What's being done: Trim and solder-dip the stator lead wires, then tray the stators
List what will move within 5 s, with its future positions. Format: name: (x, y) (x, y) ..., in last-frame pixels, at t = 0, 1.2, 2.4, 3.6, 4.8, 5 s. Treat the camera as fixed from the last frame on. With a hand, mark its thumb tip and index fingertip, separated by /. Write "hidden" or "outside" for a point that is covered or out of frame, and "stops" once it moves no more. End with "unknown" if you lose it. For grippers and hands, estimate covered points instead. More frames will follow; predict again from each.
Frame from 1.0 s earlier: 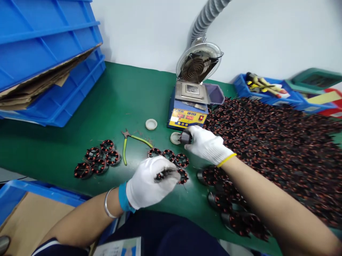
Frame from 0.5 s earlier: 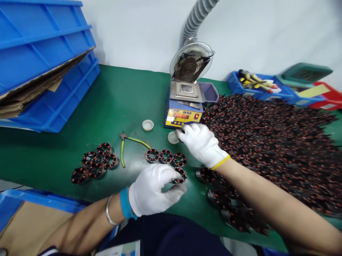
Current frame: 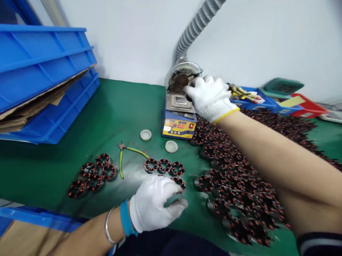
copper-wound stator: (192, 87) (204, 120) (190, 166) stops
copper-wound stator: hidden (205, 181) (206, 190) (198, 201) (190, 174) (188, 180)
left hand: (184, 200)/(183, 195) (182, 195)/(182, 186) (176, 181)/(174, 169) unknown
right hand: (189, 83)/(196, 83) (200, 123)/(201, 111) (207, 196)/(197, 174) (182, 183)/(175, 181) (192, 174)/(180, 155) (189, 176)/(177, 160)

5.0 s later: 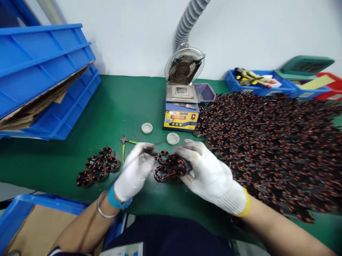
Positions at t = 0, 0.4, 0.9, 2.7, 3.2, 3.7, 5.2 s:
copper-wound stator: (178, 166) (184, 149) (182, 136) hidden hidden (211, 134) (195, 154)
left hand: (156, 156)/(154, 153) (151, 152)/(149, 161) (157, 156)/(159, 158) (162, 164)/(164, 164) (161, 165)/(165, 164) (170, 181)/(174, 175) (170, 173)/(172, 171)
right hand: (187, 166)/(174, 150) (189, 154)/(180, 138) (185, 143)/(179, 133) (181, 79)/(184, 75) (178, 81)/(191, 76) (208, 142)/(207, 124) (206, 161)/(203, 152)

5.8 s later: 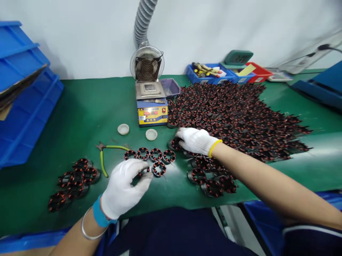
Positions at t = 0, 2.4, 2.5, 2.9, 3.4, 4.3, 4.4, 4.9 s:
copper-wound stator: (177, 144) hidden hidden (167, 161) stops
copper-wound stator: hidden (134, 188) (142, 178) (121, 164) (142, 165) (159, 170) (158, 168) (155, 162)
left hand: (147, 171)/(149, 167) (122, 149)/(131, 168) (142, 172)/(149, 163) (139, 167)/(111, 161) unknown
right hand: (177, 142)/(176, 139) (142, 175)/(137, 179) (148, 171)/(146, 176) (156, 151)/(157, 149) (152, 165)/(141, 149) (162, 172)/(148, 158) (163, 171)/(148, 157) (161, 164)/(151, 149)

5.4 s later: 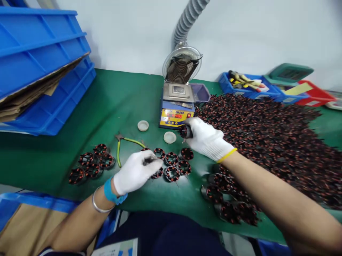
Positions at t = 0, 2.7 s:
copper-wound stator: (185, 132) (204, 112)
left hand: (162, 160)/(153, 169) (167, 173)/(165, 171)
right hand: (186, 137)/(184, 125) (206, 114)/(204, 104)

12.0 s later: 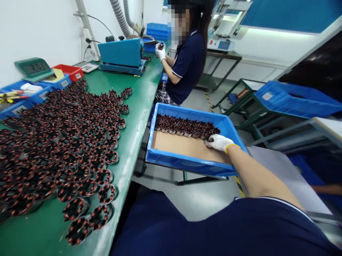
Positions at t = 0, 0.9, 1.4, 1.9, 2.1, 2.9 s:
copper-wound stator: (100, 217) (100, 217) outside outside outside hidden

